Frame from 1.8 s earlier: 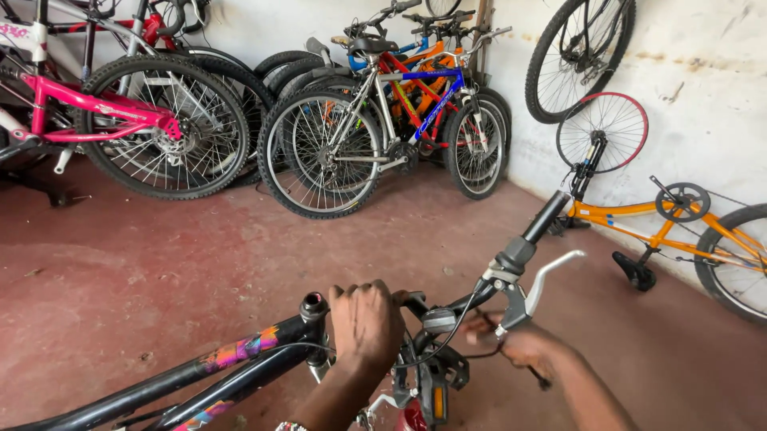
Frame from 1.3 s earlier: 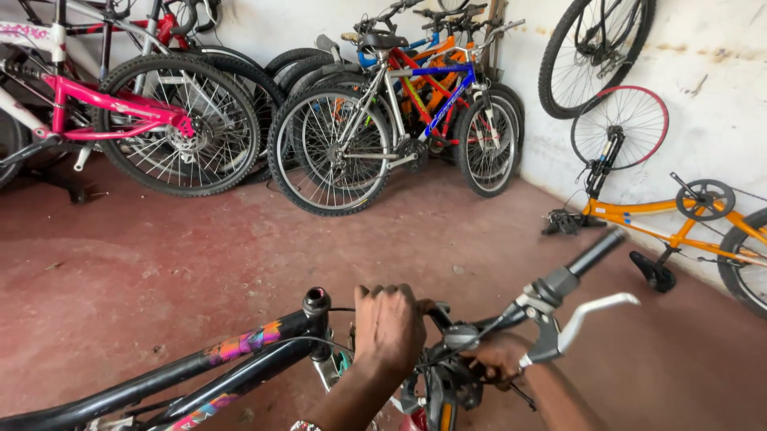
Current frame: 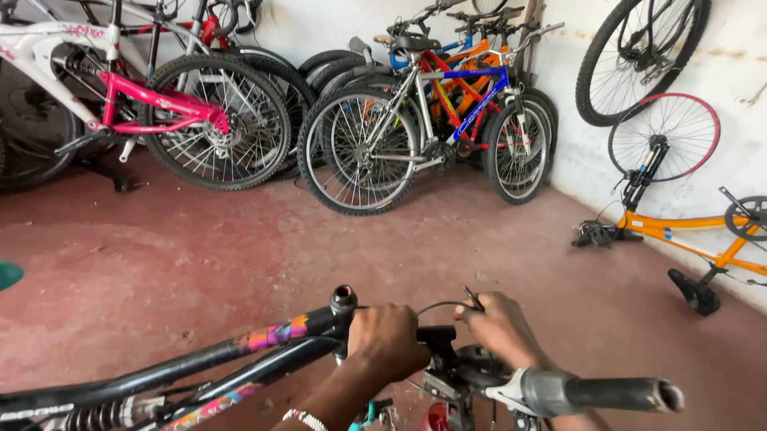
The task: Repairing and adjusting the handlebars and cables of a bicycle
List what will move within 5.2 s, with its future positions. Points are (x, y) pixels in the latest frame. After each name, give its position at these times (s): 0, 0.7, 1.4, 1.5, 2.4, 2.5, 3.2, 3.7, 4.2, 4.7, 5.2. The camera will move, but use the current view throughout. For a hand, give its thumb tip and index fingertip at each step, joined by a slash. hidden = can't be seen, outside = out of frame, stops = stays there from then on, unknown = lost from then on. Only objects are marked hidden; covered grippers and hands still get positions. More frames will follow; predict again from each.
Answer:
black handlebar with stem and brake levers: (461, 371) (463, 393) (450, 370) (452, 367) (438, 307) (440, 311) (462, 374) (454, 389) (446, 386) (451, 384) (450, 373)
long stem bolt: (483, 311) (463, 300) (447, 291) (464, 308) hidden hidden (456, 335) (467, 333) (472, 318) (448, 314) (455, 325)
left hand: (425, 338)/(398, 335) (423, 345)/(406, 340) (411, 326)/(397, 330) (410, 327)/(400, 329) (384, 287)/(380, 289) (385, 292)/(380, 293) (415, 336)/(405, 336) (411, 377)/(403, 374) (397, 356)/(393, 360) (409, 372)/(404, 374) (407, 358)/(399, 361)

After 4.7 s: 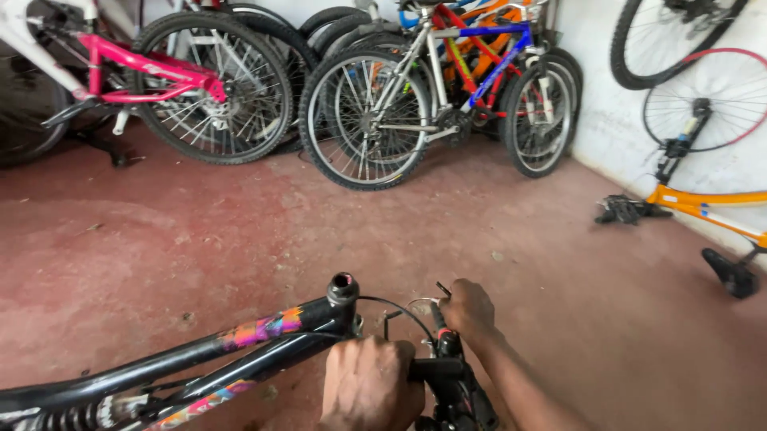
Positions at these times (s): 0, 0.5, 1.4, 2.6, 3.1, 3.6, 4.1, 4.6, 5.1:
black handlebar with stem and brake levers: (455, 393) (453, 383) (466, 299) (466, 395) (425, 410) (417, 413) outside stops
long stem bolt: (453, 298) (461, 310) (494, 375) outside (446, 423) outside outside outside outside
left hand: (403, 378)/(398, 379) (400, 364)/(390, 368) (388, 282)/(390, 283) (455, 394)/(456, 383) (440, 392)/(439, 375) outside/(404, 427) outside outside outside
right hand: (443, 304)/(456, 305) (443, 306)/(440, 327) outside/(471, 422) (458, 366)/(460, 393) (430, 373)/(428, 387) (461, 380)/(447, 394) outside outside outside

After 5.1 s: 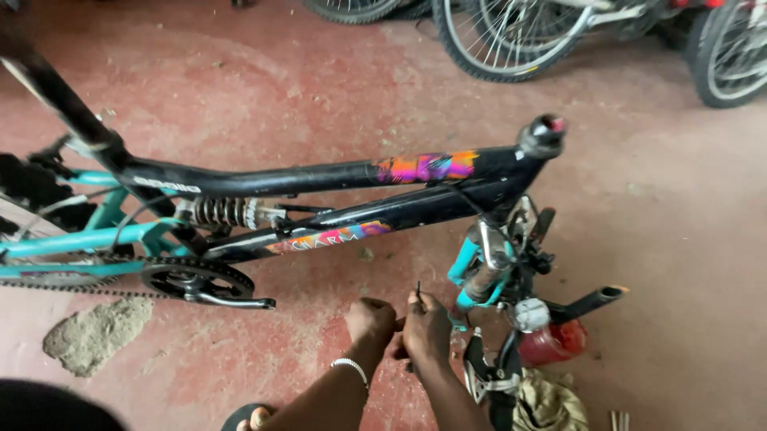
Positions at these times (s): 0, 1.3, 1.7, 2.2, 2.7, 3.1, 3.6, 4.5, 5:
black handlebar with stem and brake levers: (527, 314) (627, 284) (665, 258) (689, 200) (662, 170) (687, 175) (705, 167) (729, 178) outside
long stem bolt: (418, 314) hidden hidden outside outside outside outside hidden hidden
left hand: (384, 318)/(391, 317) (623, 216)/(632, 210) (677, 112)/(645, 163) (615, 4)/(586, 99) (553, 0)/(549, 87) outside/(624, 61) (555, 3)/(629, 60) (563, 3)/(598, 77) outside/(689, 40)
right hand: (415, 298)/(407, 300) (643, 247)/(645, 253) (701, 172)/(723, 172) outside outside outside outside (756, 78)/(707, 76) outside/(750, 120)

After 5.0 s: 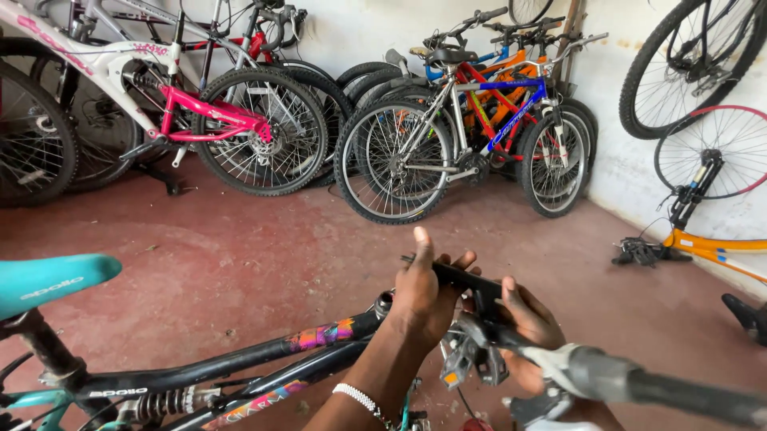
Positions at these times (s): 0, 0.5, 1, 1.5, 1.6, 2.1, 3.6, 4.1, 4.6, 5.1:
black handlebar with stem and brake levers: (494, 333) (511, 331) (510, 327) (513, 329) (512, 329) (509, 329) (481, 329) stops
left hand: (412, 233)/(442, 254) (404, 248)/(419, 245) (415, 245)/(414, 257) (412, 258)/(418, 260) (414, 256)/(420, 262) (414, 249)/(425, 261) (403, 254)/(417, 244) (408, 248)/(419, 249) (410, 251)/(419, 248) (411, 250)/(422, 241)
right hand: (510, 288)/(489, 286) (529, 286)/(499, 284) (526, 284)/(499, 293) (532, 288)/(512, 291) (531, 288)/(509, 291) (527, 285)/(500, 292) (509, 305)/(502, 300) (506, 305)/(494, 309) stops

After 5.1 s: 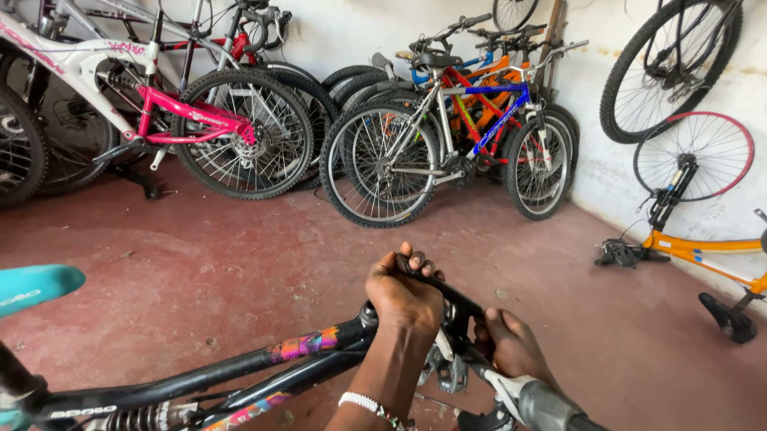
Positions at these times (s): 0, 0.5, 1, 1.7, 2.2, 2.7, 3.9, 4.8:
black handlebar with stem and brake levers: (460, 342) (468, 344) (466, 343) (465, 350) (463, 353) (464, 358) (472, 294) (465, 253)
left hand: (391, 256)/(401, 248) (393, 255)/(399, 255) (390, 254)/(396, 256) (392, 259)/(393, 262) (392, 261)/(395, 264) (395, 260)/(397, 265) (385, 300)/(390, 276) (373, 318)/(381, 288)
right hand: (492, 309)/(477, 322) (486, 308)/(478, 313) (491, 295)/(488, 334) (490, 295)/(487, 331) (487, 308)/(482, 331) (464, 319)/(447, 352) (473, 252)/(460, 272) (441, 229)/(435, 244)

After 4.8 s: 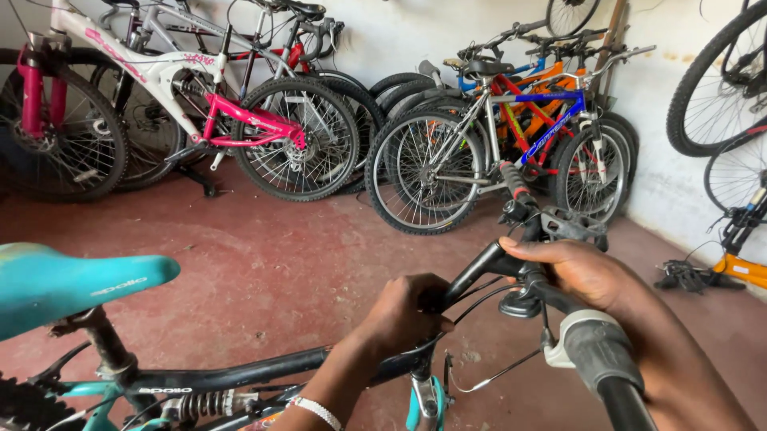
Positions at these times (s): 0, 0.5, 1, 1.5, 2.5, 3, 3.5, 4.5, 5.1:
black handlebar with stem and brake levers: (533, 273) (531, 265) (483, 249) (481, 251) (473, 282) (478, 289) stops
left hand: (439, 332)/(446, 302) (439, 318)/(441, 298) (437, 329)/(430, 304) (434, 328)/(433, 303) (433, 324)/(434, 304) (426, 315)/(414, 337) outside outside outside
right hand: (512, 248)/(503, 262) (502, 241)/(506, 255) (455, 244)/(479, 219) (446, 250)/(463, 241) (449, 275)/(473, 260) (615, 295)/(601, 299) (706, 411)/(663, 395) outside outside

